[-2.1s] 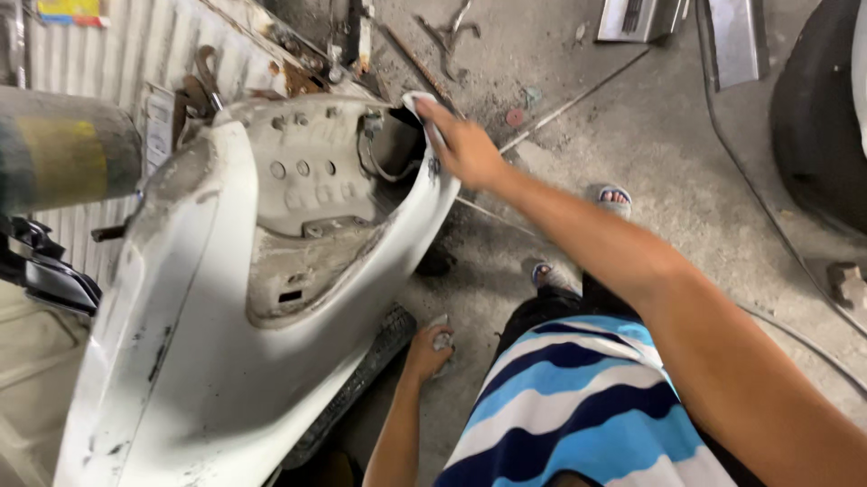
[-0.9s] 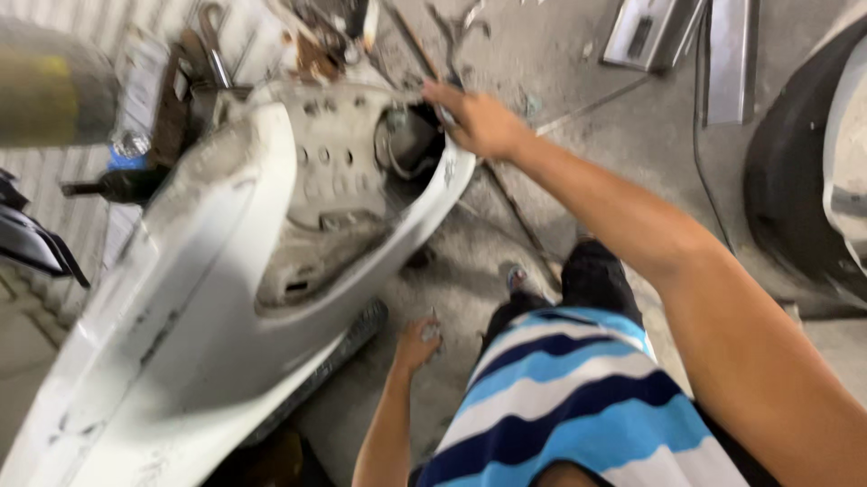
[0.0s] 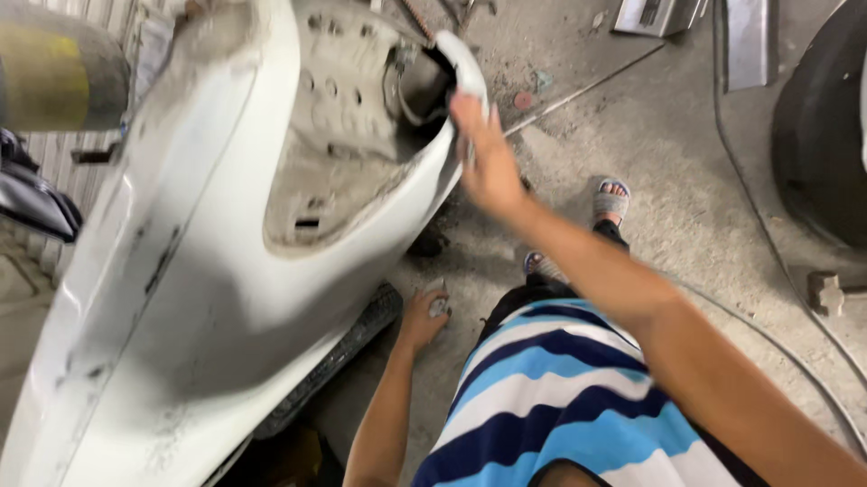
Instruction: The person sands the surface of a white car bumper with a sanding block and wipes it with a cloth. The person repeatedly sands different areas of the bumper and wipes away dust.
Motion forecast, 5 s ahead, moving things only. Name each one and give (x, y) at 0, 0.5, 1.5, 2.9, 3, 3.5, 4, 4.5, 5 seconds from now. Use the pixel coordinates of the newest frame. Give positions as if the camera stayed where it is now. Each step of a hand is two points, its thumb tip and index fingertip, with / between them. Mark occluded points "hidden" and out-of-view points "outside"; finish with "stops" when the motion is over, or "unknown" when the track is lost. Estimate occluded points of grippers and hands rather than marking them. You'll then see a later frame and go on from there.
crumpled grey cloth: (438, 303) (432, 334) (433, 339) (466, 201) (492, 150) (432, 280) (122, 463) (93, 433) (66, 443)
dark sanding block: hidden (438, 188) (442, 171) (640, 266) (668, 278) (598, 256) (449, 213) (488, 196) (402, 308)
left hand: (443, 326)/(442, 307) (436, 338)/(438, 315) (438, 354)/(440, 317) (493, 227)/(493, 213) (528, 190)/(524, 184) (457, 300)/(458, 292) (164, 448)/(131, 433) (107, 449)/(61, 440) (108, 448)/(53, 429)
right hand: (459, 155)/(448, 113) (442, 213)/(434, 178) (466, 205)/(447, 166) (638, 265)/(656, 250) (661, 281)/(680, 266) (601, 259)/(603, 253) (435, 219)/(469, 191) (466, 212)/(460, 205) (410, 297)/(438, 294)

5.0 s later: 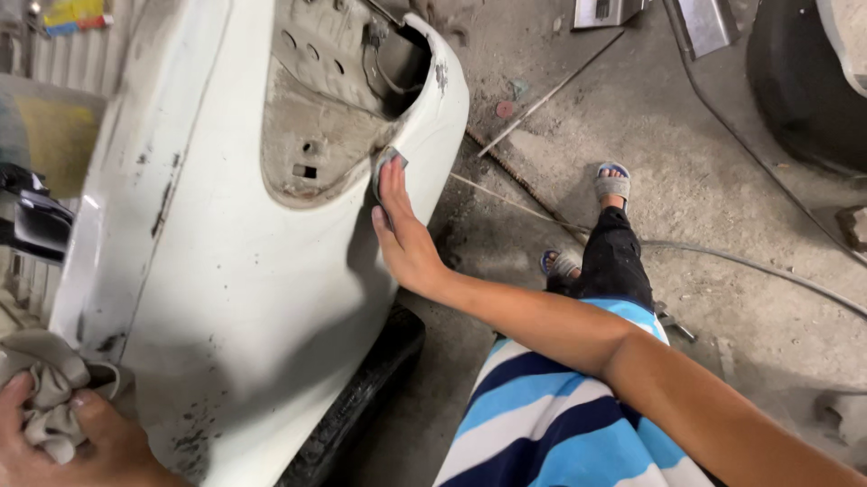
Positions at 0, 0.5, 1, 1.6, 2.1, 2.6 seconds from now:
dark sanding block: (387, 165) (450, 116) (388, 181) (400, 156) (423, 77) (389, 159)
left hand: (97, 396)/(39, 383) (91, 400)/(31, 390) (90, 386)/(25, 375) (83, 380)/(32, 368) (80, 388)/(24, 376) (70, 389)/(19, 375)
right hand: (398, 168)/(416, 117) (424, 152)/(439, 143) (380, 190)/(398, 150) (400, 188)/(416, 147) (413, 141)/(415, 90) (404, 176)/(409, 126)

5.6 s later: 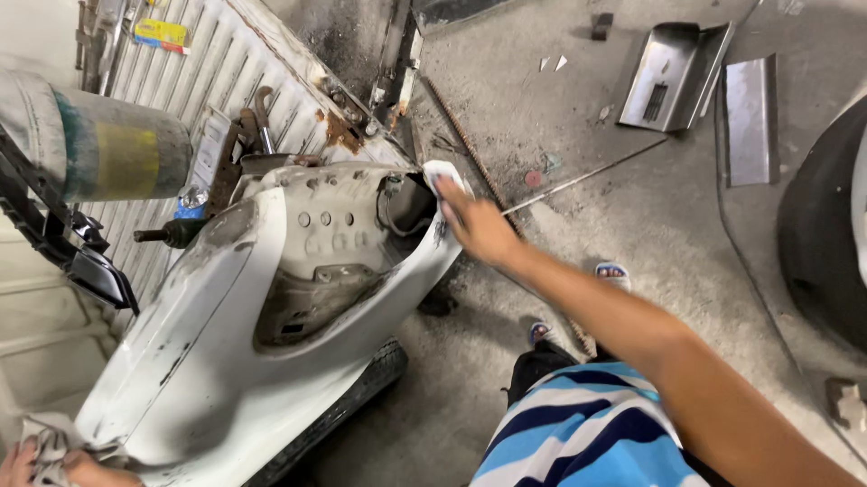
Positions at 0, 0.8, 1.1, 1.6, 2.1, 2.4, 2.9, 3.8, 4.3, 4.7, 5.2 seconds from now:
crumpled grey cloth: (51, 446) (143, 422) (437, 250) (432, 183) (365, 362) (433, 398) (625, 353) (748, 406) (754, 346) (598, 323) (443, 374)
dark sanding block: hidden hidden (644, 272) (784, 446) (725, 416) (570, 357) hidden hidden hidden hidden (448, 355)
left hand: (59, 454)/(23, 445) (181, 409)/(136, 399) (435, 290)/(444, 267) (467, 218)/(463, 203) (407, 365)/(408, 354) (438, 408)/(430, 383) (413, 323)/(424, 286) (487, 215)/(488, 166) (452, 222)/(428, 185) (404, 333)/(404, 301) (436, 377)/(450, 353)
right hand: (446, 215)/(438, 185) (468, 263)/(465, 240) (631, 269)/(633, 258) (769, 400)/(776, 412) (725, 401)/(715, 387) (576, 363)/(571, 347) (648, 346)/(625, 335) (788, 381)/(753, 367) (777, 324)/(750, 321) (595, 312)/(584, 309) (442, 364)/(450, 345)

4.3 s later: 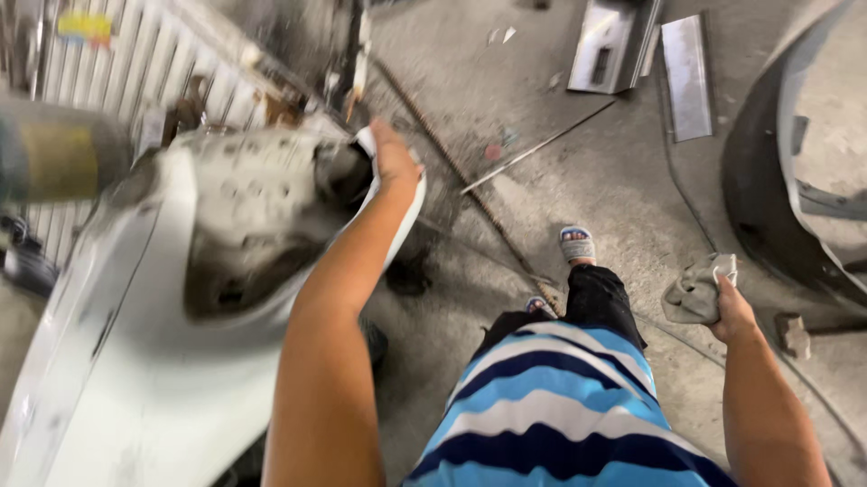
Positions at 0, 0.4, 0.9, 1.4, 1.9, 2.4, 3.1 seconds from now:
crumpled grey cloth: (698, 289) (557, 272) (411, 330) (326, 360) (287, 298) (387, 234) outside
dark sanding block: hidden hidden (416, 309) (410, 342) (521, 383) (535, 424) (330, 258)
left hand: (420, 185)/(397, 147) (373, 295)/(373, 263) (404, 330)/(418, 311) (335, 384)/(328, 356) (299, 329)/(305, 305) (377, 261)/(390, 242) (40, 445)/(31, 435)
right hand: (716, 266)/(694, 269) (554, 260)/(545, 261) (409, 315)/(418, 302) (413, 351)/(423, 324) (516, 380)/(531, 371) (527, 421)/(527, 418) (319, 275)/(338, 258)

